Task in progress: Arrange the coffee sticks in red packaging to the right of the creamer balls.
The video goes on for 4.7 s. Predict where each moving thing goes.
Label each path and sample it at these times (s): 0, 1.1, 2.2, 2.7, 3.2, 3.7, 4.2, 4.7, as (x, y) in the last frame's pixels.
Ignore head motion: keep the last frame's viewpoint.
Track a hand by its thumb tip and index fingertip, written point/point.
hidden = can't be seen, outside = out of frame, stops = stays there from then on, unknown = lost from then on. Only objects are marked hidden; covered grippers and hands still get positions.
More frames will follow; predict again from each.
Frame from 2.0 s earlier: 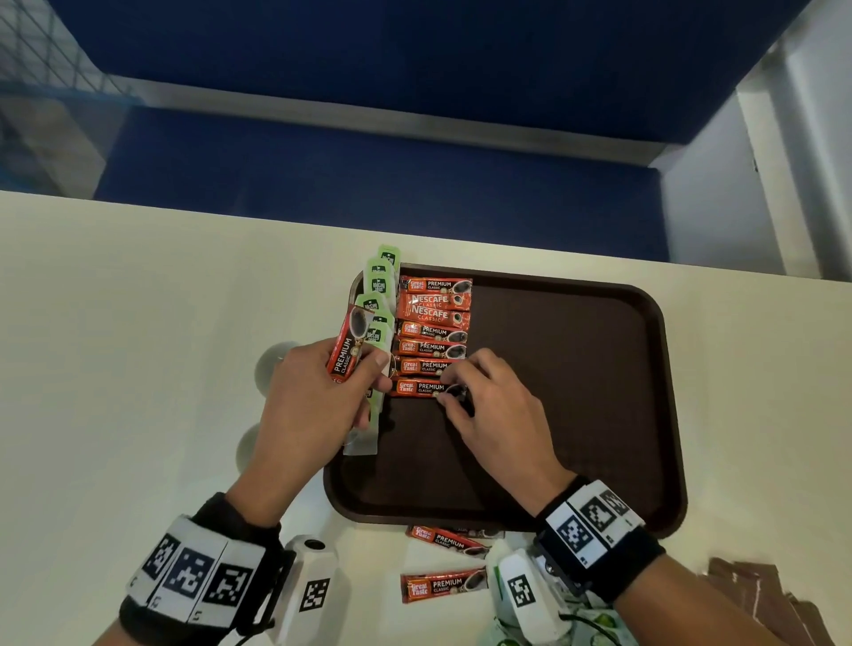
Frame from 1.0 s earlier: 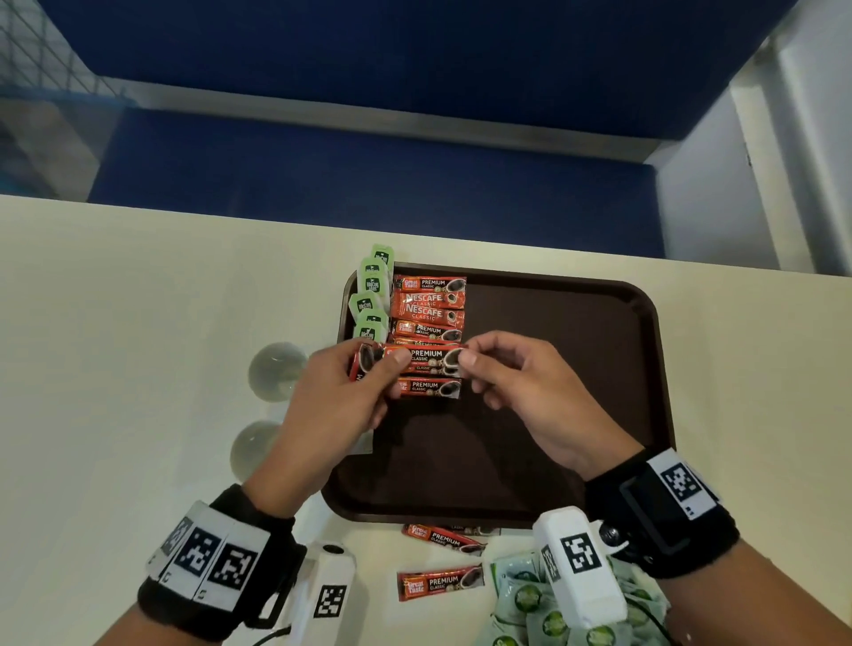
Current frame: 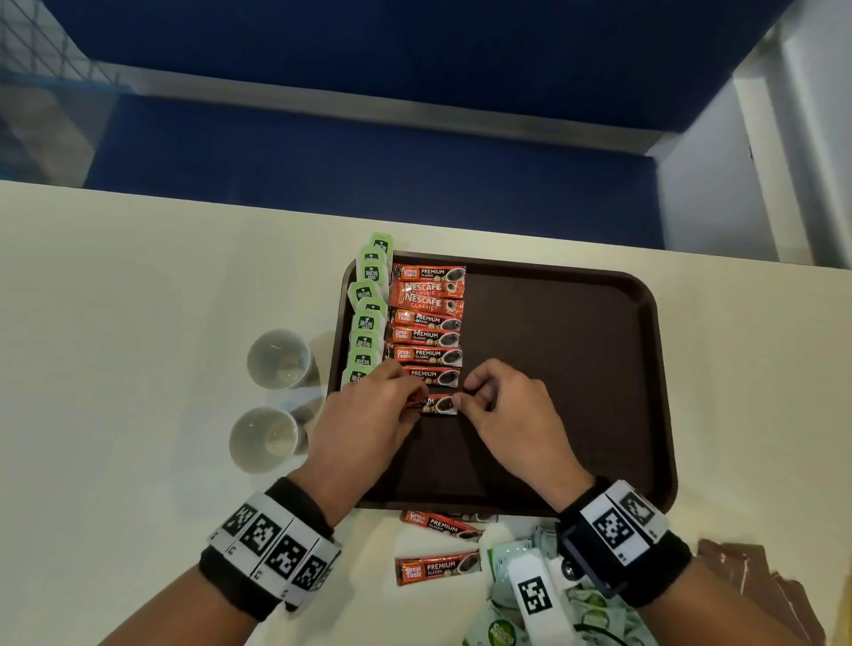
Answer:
red coffee stick: hidden (424, 371) (434, 416) (432, 412) (423, 419) stops
red coffee stick: (438, 567) (438, 567) (438, 567) (438, 567) (438, 567) (438, 567) (439, 571) (425, 554)
red coffee stick: (441, 525) (441, 525) (441, 525) (441, 525) (441, 525) (459, 534) (445, 550) (427, 512)
red coffee stick: (470, 518) (470, 518) (470, 518) (470, 518) (470, 518) (460, 526) (451, 534) (427, 507)
left hand: (421, 409)/(427, 387) (465, 404)/(439, 317) (414, 426)/(421, 407) (412, 424)/(419, 400) (434, 448)/(443, 436) (440, 557)/(447, 541) (432, 583)/(433, 526) (430, 567)/(418, 540)
right hand: (452, 394)/(466, 394) (440, 361)/(432, 350) (457, 411)/(466, 434) (457, 408)/(469, 423) (452, 472)/(454, 466) (478, 564)/(476, 524) (455, 584)/(465, 540) (444, 579)/(449, 556)

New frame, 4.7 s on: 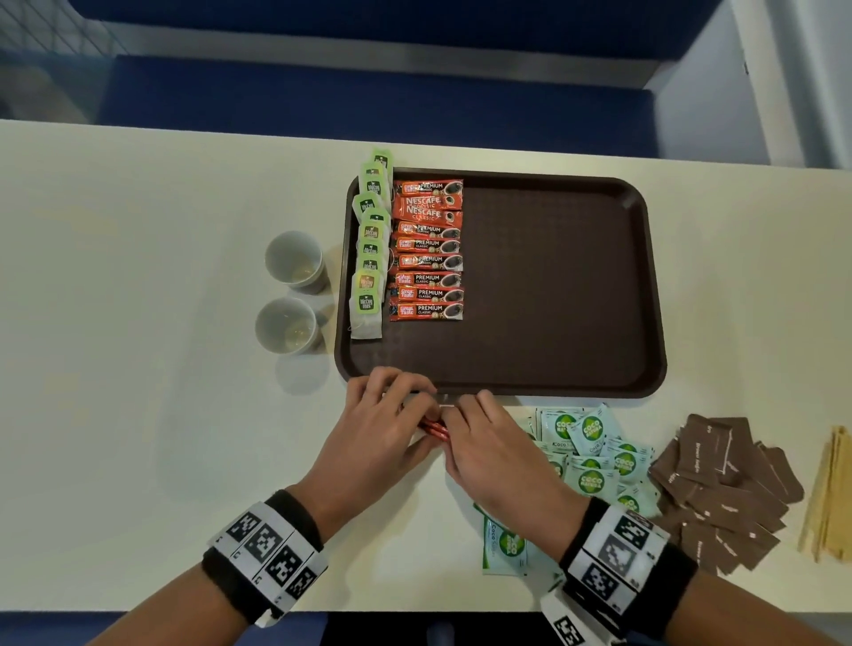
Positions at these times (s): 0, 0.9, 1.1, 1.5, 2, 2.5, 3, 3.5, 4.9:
red coffee stick: (435, 430) (423, 307) (439, 315) (421, 331) (424, 328) (426, 327) (424, 322) stops
red coffee stick: (436, 389) (397, 307) (369, 304) (409, 354) (408, 357) (411, 355) (412, 329) (443, 309) (431, 351)
red coffee stick: (435, 383) (383, 317) hidden hidden hidden hidden hidden hidden hidden
left hand: (440, 437)/(429, 417) (409, 303)/(422, 289) (379, 302)/(402, 307) (414, 358)/(424, 330) (409, 355)/(415, 306) (412, 352)/(418, 304) (412, 342)/(410, 318) (423, 331)/(415, 350) (405, 372)/(407, 354)
right hand: (454, 454)/(458, 436) (440, 321)/(416, 312) (459, 323)/(454, 312) (441, 333)/(439, 319) (472, 318)/(469, 304) (467, 313)/(461, 296) (437, 322)/(430, 300) (464, 290)/(459, 288) (449, 349)/(452, 338)

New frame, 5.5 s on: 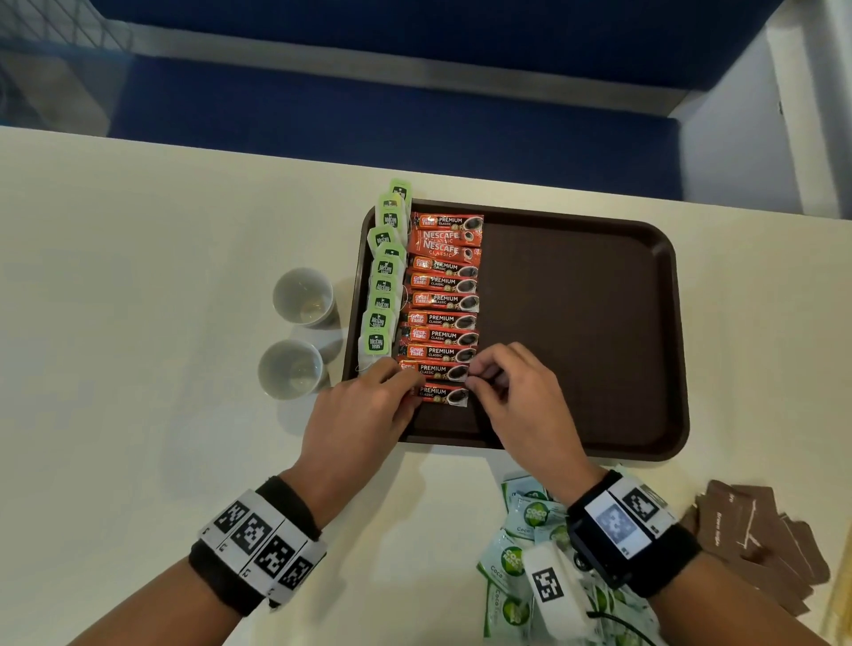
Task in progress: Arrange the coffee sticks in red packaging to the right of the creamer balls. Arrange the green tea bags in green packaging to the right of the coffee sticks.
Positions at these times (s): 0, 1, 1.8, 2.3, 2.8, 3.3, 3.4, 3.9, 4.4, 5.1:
red coffee stick: hidden (422, 414) (437, 406) (440, 411) (443, 411) (444, 412) (447, 411) (439, 413) stops
bunch of green tea bags: (537, 543) (537, 543) (537, 543) (537, 543) (537, 543) (537, 543) (537, 543) (537, 543) (545, 529) (533, 503)
left hand: (413, 405)/(414, 385) (417, 346)/(456, 329) (398, 418)/(406, 404) (411, 419)/(418, 396) (415, 422)/(423, 400) (419, 417)/(423, 394) (426, 417)/(430, 393) (528, 453)/(538, 442) (597, 563)/(589, 500) (576, 581)/(548, 473)
right hand: (467, 382)/(471, 378) (428, 409)/(416, 398) (467, 405)/(470, 405) (467, 407)/(474, 404) (465, 406)/(473, 398) (478, 395)/(483, 388) (504, 387)/(505, 384) (638, 443)/(634, 439) (618, 607)/(663, 543) (557, 600)/(621, 555)

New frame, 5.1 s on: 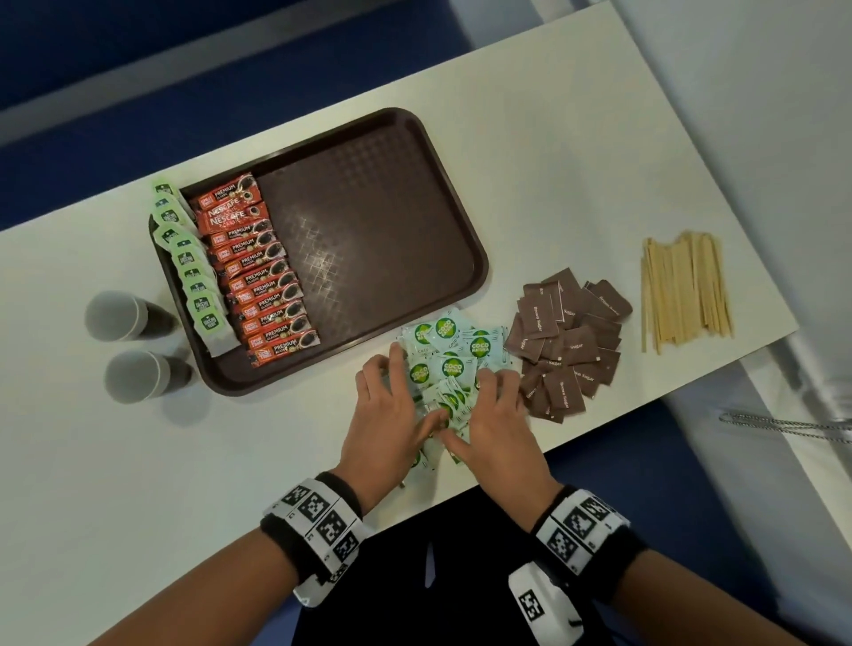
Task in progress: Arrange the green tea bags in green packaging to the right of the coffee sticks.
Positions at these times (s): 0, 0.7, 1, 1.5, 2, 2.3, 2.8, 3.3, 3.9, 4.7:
bunch of green tea bags: (447, 380) (439, 380) (434, 383) (428, 370) (415, 362) (397, 341) (362, 256) (338, 224) (324, 243) (304, 282)
left hand: (445, 410)/(396, 347) (441, 366)/(421, 356) (437, 356)/(416, 361) (424, 332)/(407, 343) (392, 319)/(383, 335) (359, 289)/(362, 309) (297, 176)/(312, 199) (273, 155)/(289, 159) (290, 192)/(264, 161) (261, 225)/(239, 202)
right hand: (437, 430)/(478, 375) (425, 412)/(439, 375) (415, 416)/(436, 374) (409, 403)/(436, 355) (386, 391)/(427, 345) (417, 317)/(448, 273) (333, 190)/(335, 167) (288, 168)/(300, 165) (286, 178)/(278, 185) (283, 179)/(277, 182)

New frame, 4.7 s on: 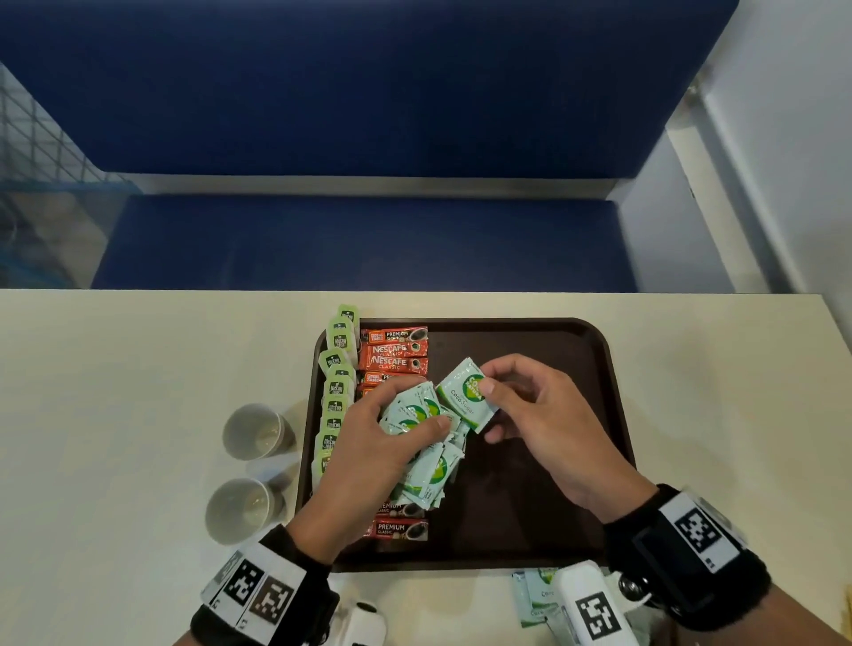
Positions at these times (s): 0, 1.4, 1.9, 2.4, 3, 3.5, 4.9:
bunch of green tea bags: (423, 442) (393, 438) (390, 441) (411, 399) (413, 405) (393, 407) (391, 414)
green tea bag: (469, 393) (448, 344) (446, 343) (443, 332) stops
green tea bag: hidden hidden hidden (436, 375) (450, 384) (465, 355) (450, 353)
left hand: (449, 421)/(434, 386) (413, 416)/(395, 381) (410, 419)/(393, 384) (430, 375)/(415, 348) (431, 383)/(416, 354) (407, 387)/(387, 357) (406, 393)/(386, 365)
right hand: (485, 381)/(477, 380) (455, 352)/(452, 339) (453, 349)/(450, 336) (439, 379)/(433, 364) (448, 372)/(450, 374) (480, 345)/(476, 341) (453, 366)/(454, 337)

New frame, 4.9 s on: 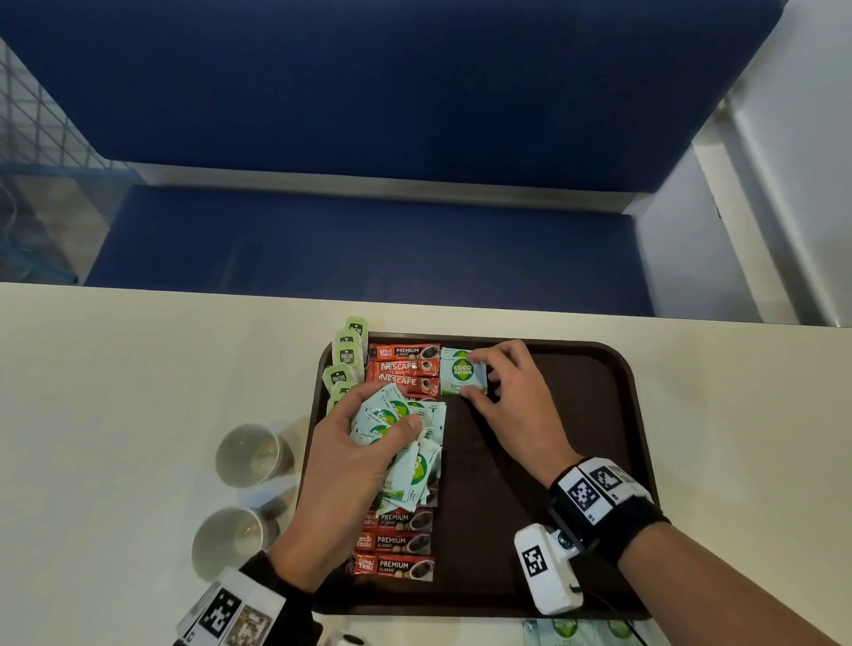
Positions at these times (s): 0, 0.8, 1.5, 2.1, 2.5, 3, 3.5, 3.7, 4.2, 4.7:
bunch of green tea bags: (401, 444) (419, 426) (425, 439) (408, 453) (406, 454) (406, 449) (413, 436) (411, 441) (438, 470) (421, 472)
green tea bag: hidden (449, 402) (478, 389) (467, 387) stops
green tea bag: hidden hidden hidden hidden hidden hidden (443, 418) (467, 421) (467, 398) (479, 398)
left hand: (418, 422)/(397, 388) (440, 406)/(423, 372) (450, 425)/(435, 384) (430, 434)/(414, 397) (429, 432)/(413, 399) (428, 429)/(412, 396) (433, 406)/(416, 380) (431, 415)/(413, 385) (465, 453)/(460, 406) (445, 450)/(439, 406)
right hand: (466, 388)/(469, 357) (454, 405)/(449, 397) (496, 381)/(499, 379) (486, 381)/(493, 374) (467, 395)/(484, 360) (469, 389)/(487, 354) (456, 427)/(458, 424) (485, 404)/(486, 410) (487, 399)/(488, 386) (500, 400)/(505, 392)

